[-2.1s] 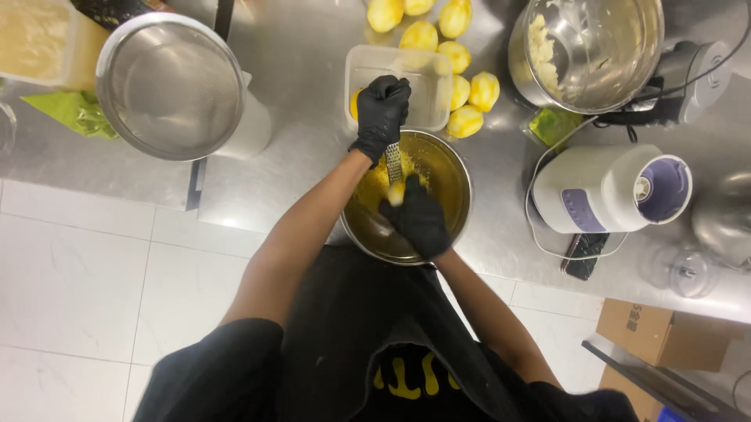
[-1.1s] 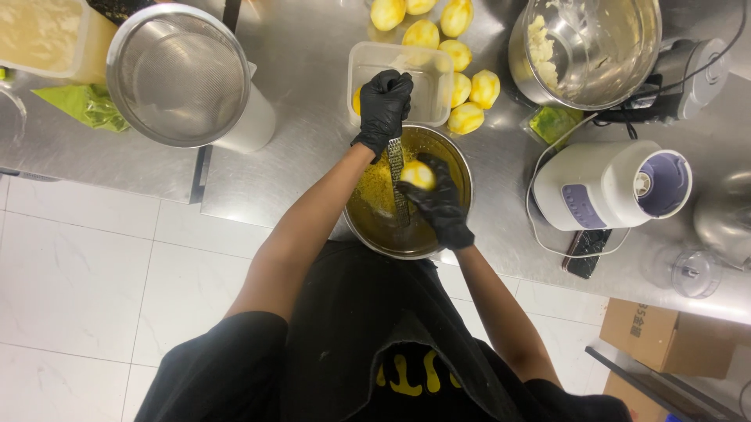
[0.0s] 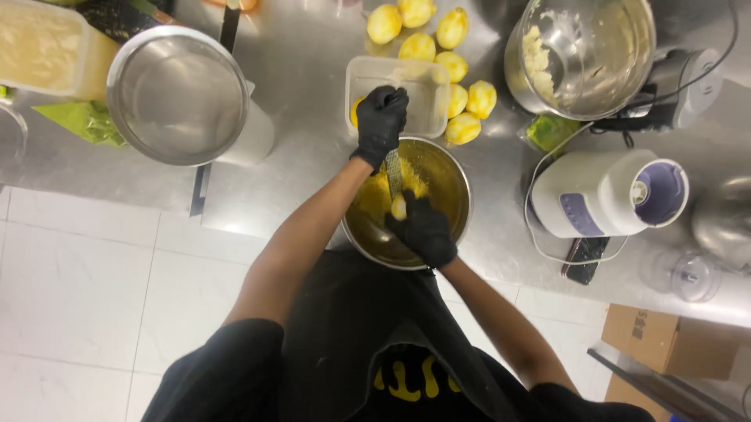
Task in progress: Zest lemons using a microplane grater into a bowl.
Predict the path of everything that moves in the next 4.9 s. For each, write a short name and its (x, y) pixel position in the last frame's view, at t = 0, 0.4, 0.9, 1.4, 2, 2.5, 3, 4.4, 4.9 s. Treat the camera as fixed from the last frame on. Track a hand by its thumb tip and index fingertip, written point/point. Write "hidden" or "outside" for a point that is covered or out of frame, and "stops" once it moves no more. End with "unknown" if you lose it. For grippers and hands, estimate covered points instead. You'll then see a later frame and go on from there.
partly zested yellow lemon: (399, 207) (396, 190) (399, 211) (411, 215) (448, 210) (397, 175) (394, 213) (431, 222) (451, 202)
right hand: (387, 216)/(405, 187) (383, 202)/(409, 172) (388, 210)/(410, 184) (399, 225)/(413, 202) (462, 219)/(443, 170) (387, 185)/(408, 150) (381, 219)/(401, 187) (455, 215)/(432, 184) (493, 177)/(437, 167)

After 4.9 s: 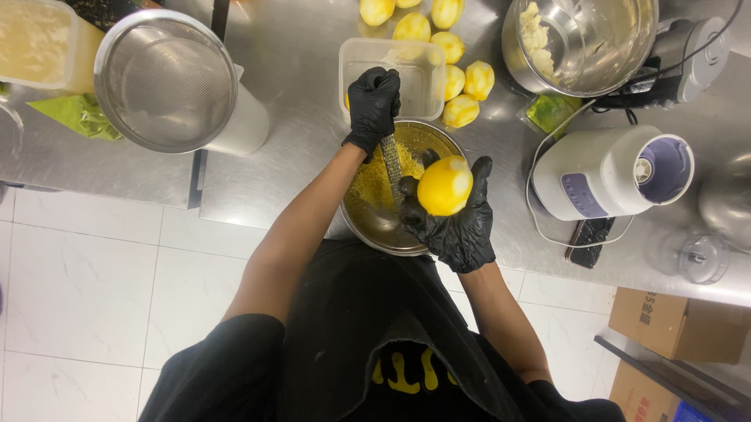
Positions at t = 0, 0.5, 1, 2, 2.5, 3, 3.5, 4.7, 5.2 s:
partly zested yellow lemon: (445, 186) (433, 185) (418, 178) (425, 171) (404, 187) (403, 173) (401, 176) (401, 168) (421, 185)
metal microplane grater: (391, 162) (391, 159) (391, 162) (393, 166) (389, 159) (390, 153) (390, 149) (388, 142) (386, 157)
left hand: (395, 76)/(384, 92) (396, 76)/(384, 92) (395, 77)/(385, 92) (397, 80)/(384, 96) (396, 84)/(374, 96) (393, 84)/(377, 99) (388, 79)/(369, 93) (384, 68)/(376, 88) (384, 74)/(365, 93)
right hand: (487, 160)/(429, 151) (459, 171)/(432, 154) (425, 185)/(420, 156) (427, 179)/(427, 158) (388, 194)/(405, 170) (385, 175)/(406, 158) (383, 176)/(411, 155) (385, 178)/(412, 154) (434, 172)/(415, 162)

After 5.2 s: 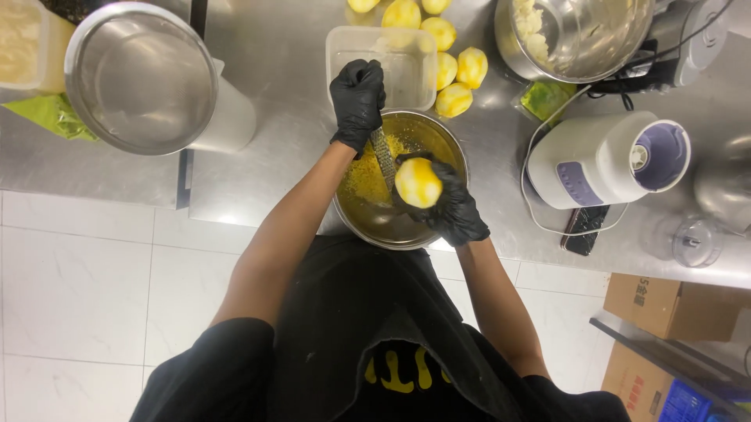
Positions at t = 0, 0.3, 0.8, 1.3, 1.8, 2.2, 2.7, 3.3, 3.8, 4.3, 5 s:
partly zested yellow lemon: (418, 183) (430, 198) (399, 156) (389, 142) (396, 196) (383, 192) (385, 156) (400, 202) (428, 217) (397, 165) (383, 144)
metal microplane grater: (383, 155) (384, 160) (378, 146) (375, 140) (380, 163) (382, 154) (375, 143) (384, 165) (386, 161) (381, 148) (372, 138)
left hand: (378, 70)/(359, 90) (377, 74)/(364, 92) (377, 74)/(362, 92) (381, 73)/(369, 89) (379, 74)/(371, 89) (382, 75)/(361, 93) (384, 75)/(379, 86) (382, 77)/(368, 92) stops
right hand: (431, 170)/(411, 159) (457, 185)/(407, 166) (377, 164)/(404, 128) (373, 163)/(400, 131) (384, 198)/(401, 169) (367, 197)/(387, 164) (372, 177)/(399, 147) (386, 211)/(398, 188) (457, 206)/(400, 164) (384, 175)/(404, 139) (373, 169)/(397, 129)

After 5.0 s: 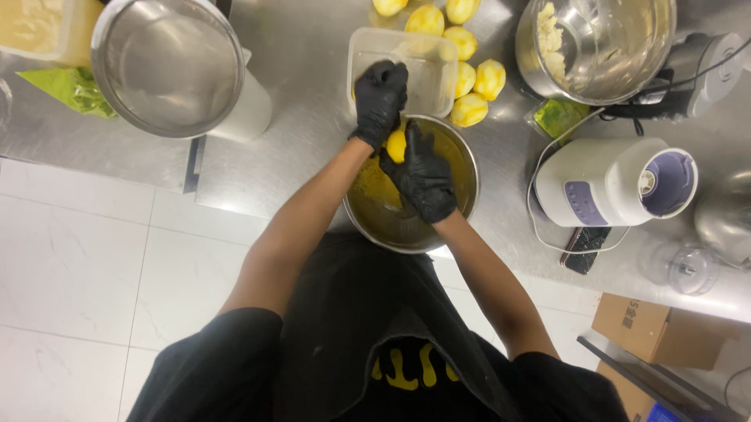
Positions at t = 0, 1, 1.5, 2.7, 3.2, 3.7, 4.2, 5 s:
partly zested yellow lemon: (398, 145) (405, 191) (423, 193) (390, 162) (397, 156) (400, 200) (401, 155) (397, 213)
metal microplane grater: (388, 138) (399, 160) (397, 162) (397, 141) (401, 206) (398, 161) (402, 200) (398, 165)
left hand: (402, 74)/(392, 91) (408, 83)/(387, 95) (407, 80)/(391, 94) stops
right hand: (385, 169)/(413, 132) (390, 200)/(419, 168) (422, 201)/(424, 169) (376, 173)/(396, 136) (384, 171)/(405, 138) (387, 206)/(403, 170) (387, 177)/(408, 145) (385, 212)/(400, 182)

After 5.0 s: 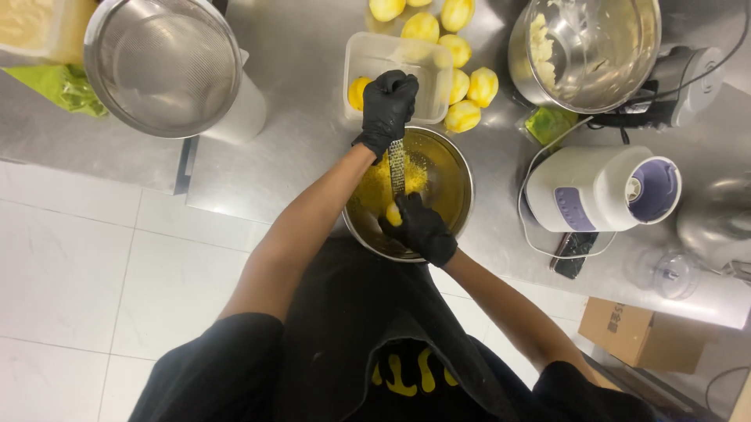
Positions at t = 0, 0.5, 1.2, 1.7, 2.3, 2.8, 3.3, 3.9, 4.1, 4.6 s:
partly zested yellow lemon: (394, 215) (393, 165) (407, 161) (399, 196) (429, 192) (446, 188) (401, 157) (403, 196) (403, 149) (397, 201)
metal microplane grater: (397, 166) (399, 215) (397, 156) (398, 160) (399, 166) (397, 165) (401, 214) (396, 165) (399, 199) (396, 165)
right hand: (383, 213)/(397, 184) (377, 183)/(399, 152) (388, 173)/(415, 148) (387, 195)/(408, 166) (437, 188)/(429, 165) (473, 184)/(439, 153) (385, 168)/(412, 131) (385, 204)/(411, 168) (386, 172)/(411, 143) (383, 201)/(404, 176)

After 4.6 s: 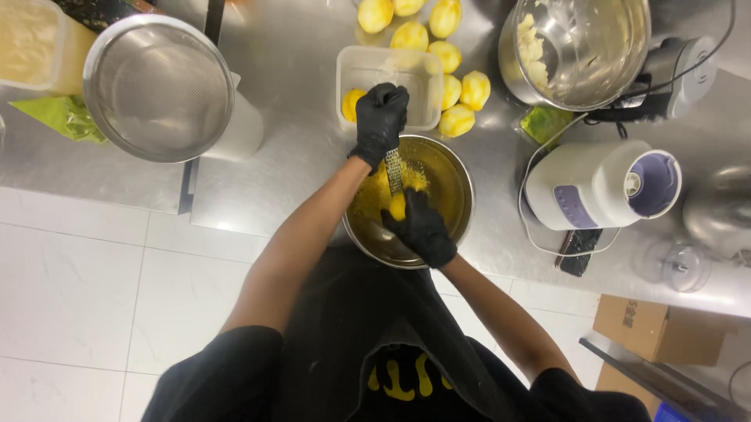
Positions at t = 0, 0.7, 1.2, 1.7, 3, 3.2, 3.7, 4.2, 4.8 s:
partly zested yellow lemon: (398, 206) (398, 203) (412, 210) (446, 215) (452, 206) (472, 218) (485, 226) stops
metal microplane grater: (394, 171) (393, 172) (395, 178) (395, 173) (394, 175) (395, 177) (381, 209) (387, 200) (406, 168)
left hand: (403, 90)/(388, 107) (405, 91)/(388, 106) (405, 95)/(390, 106) (401, 89)/(391, 102) (401, 90)/(387, 100) (402, 102)/(404, 104) (346, 122)/(387, 128) (367, 122)/(397, 149) (431, 146)/(432, 139)
right hand: (384, 207)/(403, 180) (383, 208)/(414, 174) (397, 219)/(423, 191) (447, 217)/(437, 202) (478, 177)/(450, 175) (496, 190)/(466, 186) (513, 214)/(477, 188) stops

